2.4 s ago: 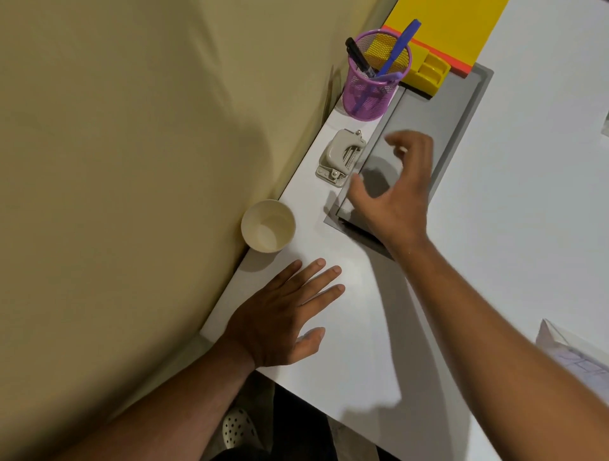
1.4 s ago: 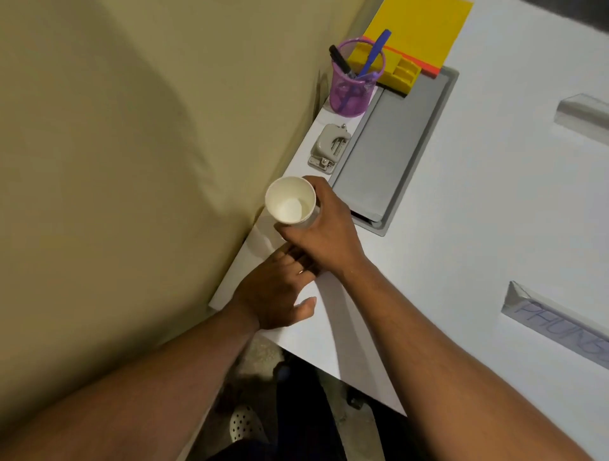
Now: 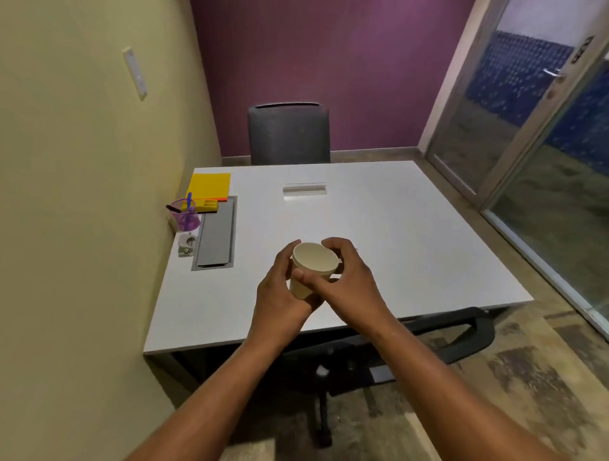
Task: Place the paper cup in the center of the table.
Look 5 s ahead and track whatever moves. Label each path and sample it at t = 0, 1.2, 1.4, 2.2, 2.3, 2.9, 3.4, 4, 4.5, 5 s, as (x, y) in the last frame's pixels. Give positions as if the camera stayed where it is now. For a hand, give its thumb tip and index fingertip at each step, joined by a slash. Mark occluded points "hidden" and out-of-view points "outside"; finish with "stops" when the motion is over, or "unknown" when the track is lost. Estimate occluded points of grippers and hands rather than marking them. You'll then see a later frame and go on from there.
white paper cup: (315, 260) (473, 242) (454, 234) (380, 230) (376, 233) (364, 240) stops
white paper cup: (308, 281) (468, 254) (445, 255) (404, 239) (404, 240) (405, 248) (428, 242) (561, 247) outside outside
left hand: (329, 287)/(300, 240) (496, 259)/(468, 232) (468, 254)/(444, 234) (419, 243)/(395, 234) (418, 243)/(394, 235) (418, 253)/(394, 240) (440, 248)/(417, 231) (574, 258)/(552, 233) outside outside
right hand: (296, 270)/(321, 240) (469, 248)/(481, 230) (452, 238)/(461, 219) (384, 236)/(381, 221) (381, 241)/(376, 225) (369, 246)/(364, 230) (414, 250)/(407, 227) (570, 258)/(558, 233) outside outside

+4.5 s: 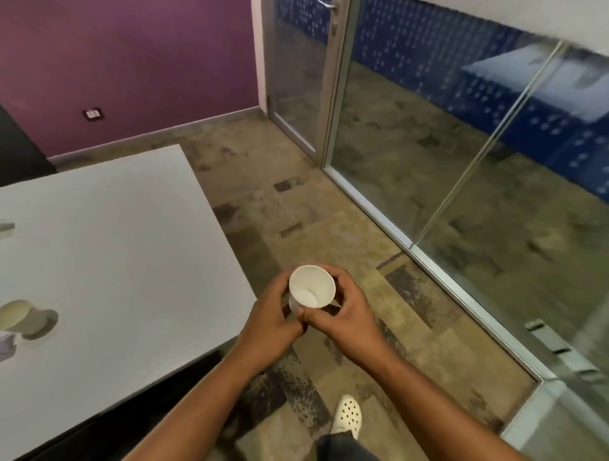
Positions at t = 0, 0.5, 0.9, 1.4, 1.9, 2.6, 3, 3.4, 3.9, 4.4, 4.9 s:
white paper cup: (311, 289) (398, 222) (366, 163) (319, 99) (285, 62) (214, 35) (172, 32) (126, 28) (81, 47) (40, 74) (21, 96)
left hand: (312, 317)/(308, 269) (383, 217)/(394, 218) (357, 157)/(365, 164) (311, 92)/(315, 104) (277, 57)/(281, 66) (207, 34)/(212, 39) (165, 31)/(171, 38) (119, 23)/(122, 31) (73, 41)/(74, 54) (54, 79)/(39, 83) (33, 99)/(24, 103)
right hand: (297, 310)/(314, 270) (389, 237)/(402, 210) (361, 172)/(369, 151) (315, 105)/(320, 89) (283, 64)/(283, 54) (215, 37)/(209, 27) (175, 35)/(167, 27) (133, 32)/(119, 25) (91, 49)/(70, 45) (53, 72)/(26, 71) (33, 87)/(7, 96)

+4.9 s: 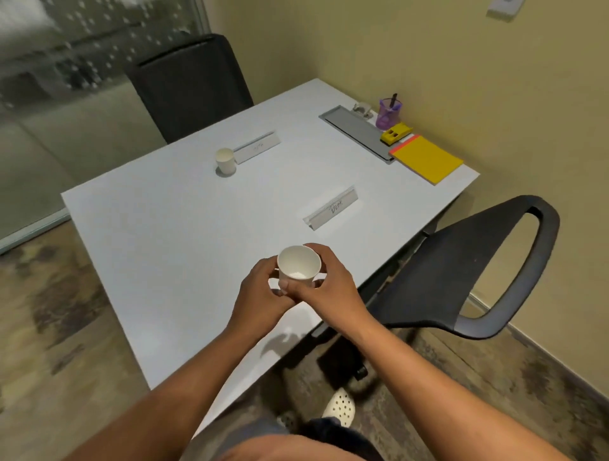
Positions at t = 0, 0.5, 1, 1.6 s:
white paper cup: (299, 266) (277, 254) (288, 223) (292, 214)
left hand: (306, 289)/(292, 261) (293, 263)/(268, 248) (298, 232)/(283, 216) (303, 221)/(286, 208)
right hand: (282, 280)/(302, 247) (312, 255)/(311, 251) (296, 260)/(300, 245) (292, 263)/(297, 247)

